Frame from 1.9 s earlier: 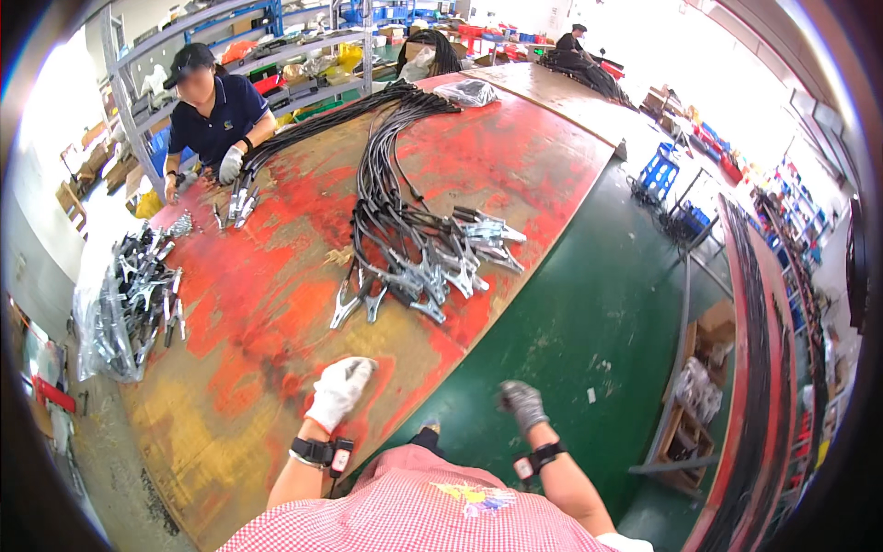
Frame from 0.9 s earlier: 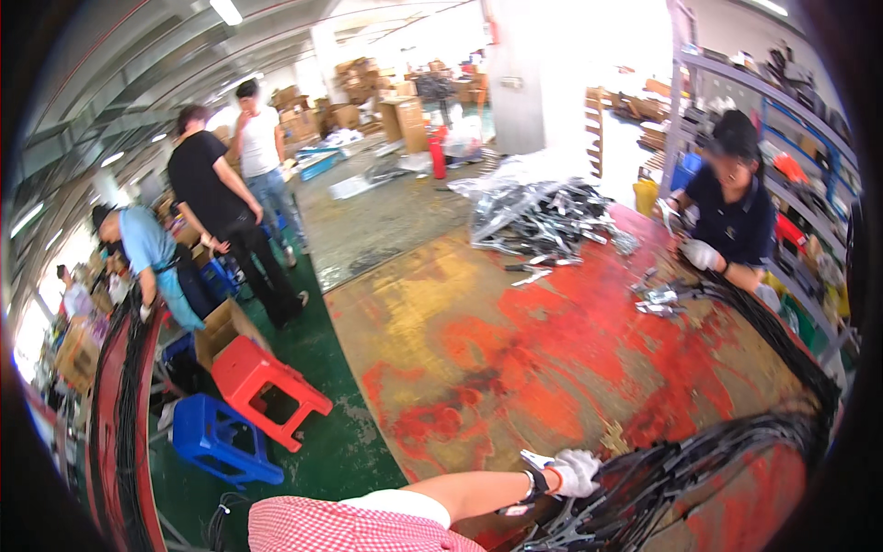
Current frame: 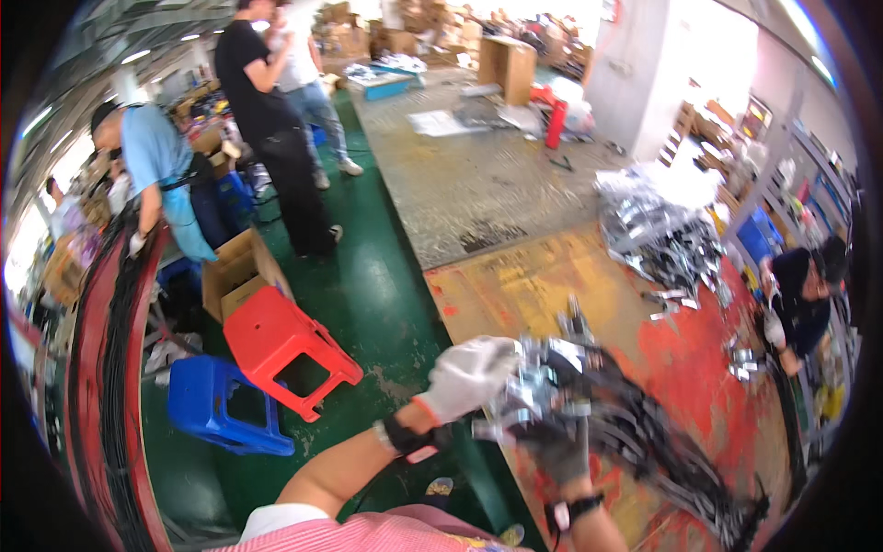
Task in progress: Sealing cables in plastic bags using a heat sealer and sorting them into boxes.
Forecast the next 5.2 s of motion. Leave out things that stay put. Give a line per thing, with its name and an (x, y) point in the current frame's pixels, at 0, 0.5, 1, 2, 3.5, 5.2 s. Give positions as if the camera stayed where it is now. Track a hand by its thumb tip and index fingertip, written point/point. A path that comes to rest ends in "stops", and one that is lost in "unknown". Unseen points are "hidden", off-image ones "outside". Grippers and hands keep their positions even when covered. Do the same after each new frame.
bundle of black cables with metal clamps: (621, 421) (615, 392) (576, 403) (511, 235) (519, 303) (519, 303)
black cable with metal clamp: hidden hidden hidden hidden (474, 264) (421, 191)
left hand: (511, 366)/(509, 351) (527, 412)/(533, 416) (538, 381)/(550, 382) (439, 153)/(448, 159) (408, 220)/(409, 223) (383, 165)/(392, 168)
right hand: (581, 412)/(546, 405) (599, 357)/(595, 359) (584, 339)/(573, 344) (506, 186)/(503, 199) (437, 240)/(448, 229) (387, 196)/(397, 196)

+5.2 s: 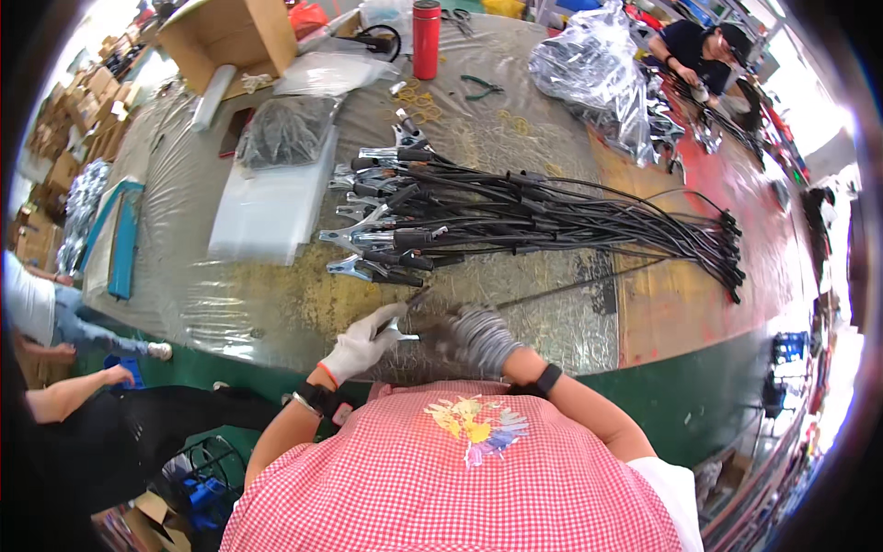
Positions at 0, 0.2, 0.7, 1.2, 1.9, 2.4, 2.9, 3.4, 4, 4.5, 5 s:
black cable with metal clamp: (517, 301) (507, 311) hidden hidden (521, 330) stops
black cable with metal clamp: hidden hidden hidden hidden (498, 241) (491, 257) (494, 269) (490, 320) (510, 302) stops
black cable with metal clamp: hidden hidden hidden hidden hidden hidden hidden hidden hidden (505, 249) (512, 182)
left hand: (397, 331)/(403, 314) (344, 292)/(331, 278) (364, 235)/(345, 253) (389, 218)/(364, 213) (387, 301)/(375, 292) (373, 330)/(377, 327) (386, 318)/(399, 322) (399, 330)/(399, 322) (420, 283)/(410, 237) (428, 251)/(416, 240) (419, 239)/(419, 222)
right hand: (452, 345)/(450, 326) (517, 303)/(521, 283) (544, 257)/(547, 228) (577, 262)/(579, 245) (548, 265)/(555, 250) (535, 271)/(535, 258) (440, 321)/(438, 306) (428, 355)/(419, 333) (519, 282)/(524, 276) (488, 262)/(503, 244) (523, 184)/(523, 192)

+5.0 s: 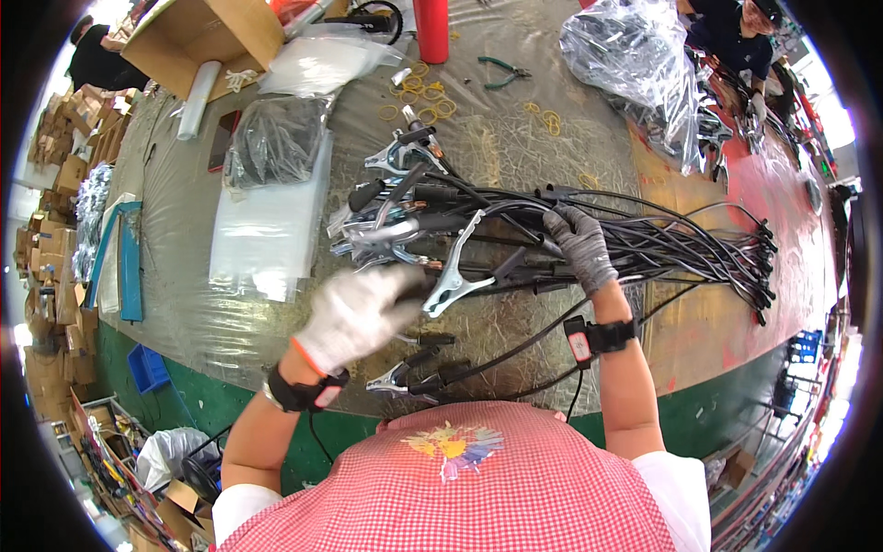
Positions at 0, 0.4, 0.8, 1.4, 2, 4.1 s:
black cable with metal clamp: (531, 207) (504, 248) (495, 288) (504, 287) hidden hidden
left hand: (417, 309)/(418, 280) (393, 281)/(383, 267) (406, 265)/(412, 220) (348, 161)/(328, 134) (397, 267)/(381, 243) (305, 264)/(317, 281)
right hand: (544, 215)/(544, 220) (511, 282)/(519, 254) (478, 300)/(487, 276) (486, 253)/(495, 240) (476, 292)/(478, 271) (474, 258)/(476, 250)

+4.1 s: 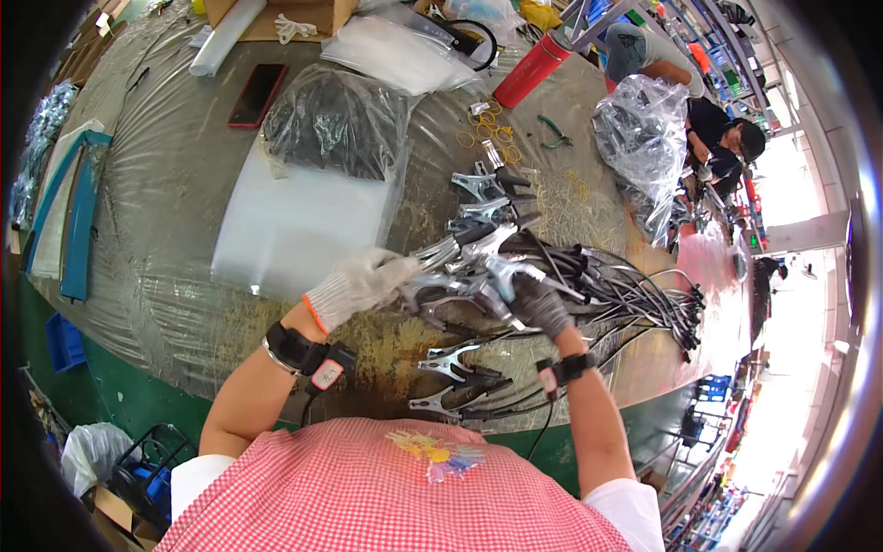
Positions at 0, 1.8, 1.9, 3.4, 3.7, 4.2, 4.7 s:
black cable with metal clamp: hidden (543, 379) (542, 372) (561, 376) (546, 404) hidden hidden
black cable with metal clamp: hidden hidden hidden (545, 335) (544, 347) (552, 370) (552, 366)
left hand: (420, 278)/(410, 295) (455, 413)/(464, 404) (455, 414)/(464, 407) (491, 390)/(489, 375) (490, 404)/(487, 416) (481, 381)/(474, 377) (508, 403)/(491, 377)
right hand: (519, 291)/(518, 285) (455, 387)/(455, 373) (453, 394)/(451, 378) (512, 351)/(513, 339) (509, 359)/(515, 347) (508, 368)/(518, 364) (502, 397)/(499, 383)

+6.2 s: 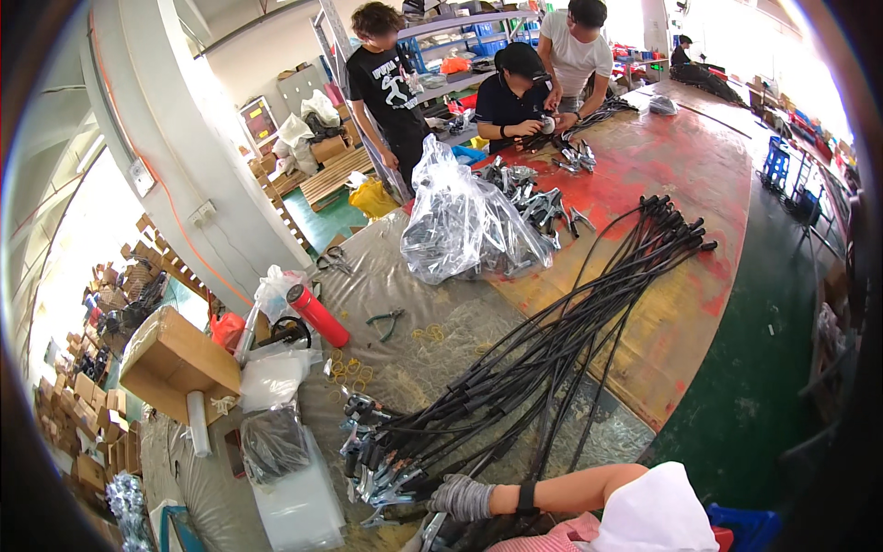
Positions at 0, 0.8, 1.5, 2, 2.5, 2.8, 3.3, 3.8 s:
left hand: (416, 545)/(442, 540) (428, 550)/(429, 539) (377, 544)/(372, 533) (351, 545)/(357, 540) (331, 546)/(339, 543) (339, 536)/(347, 533) (322, 488)/(332, 482) (258, 511)/(261, 501)
right hand: (445, 519)/(434, 510) outside (440, 489)/(442, 475) (486, 470)/(485, 462) (505, 413)/(496, 417) (527, 369)/(525, 363) (536, 345)/(544, 353) (560, 340)/(554, 344)

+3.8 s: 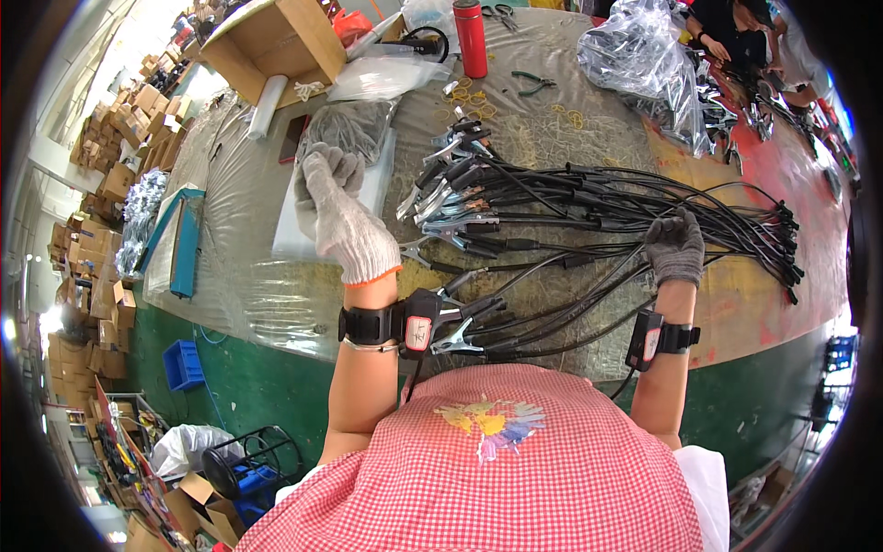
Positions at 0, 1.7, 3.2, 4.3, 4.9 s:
left hand: (312, 158)/(323, 150) (425, 110)/(435, 103) (356, 132)/(384, 124) (449, 254)/(447, 248) (463, 281)/(456, 268)
right hand: (686, 212)/(681, 210) (415, 302)/(413, 311) (519, 213)/(511, 205) (621, 278)/(629, 278) (496, 259)/(507, 248)

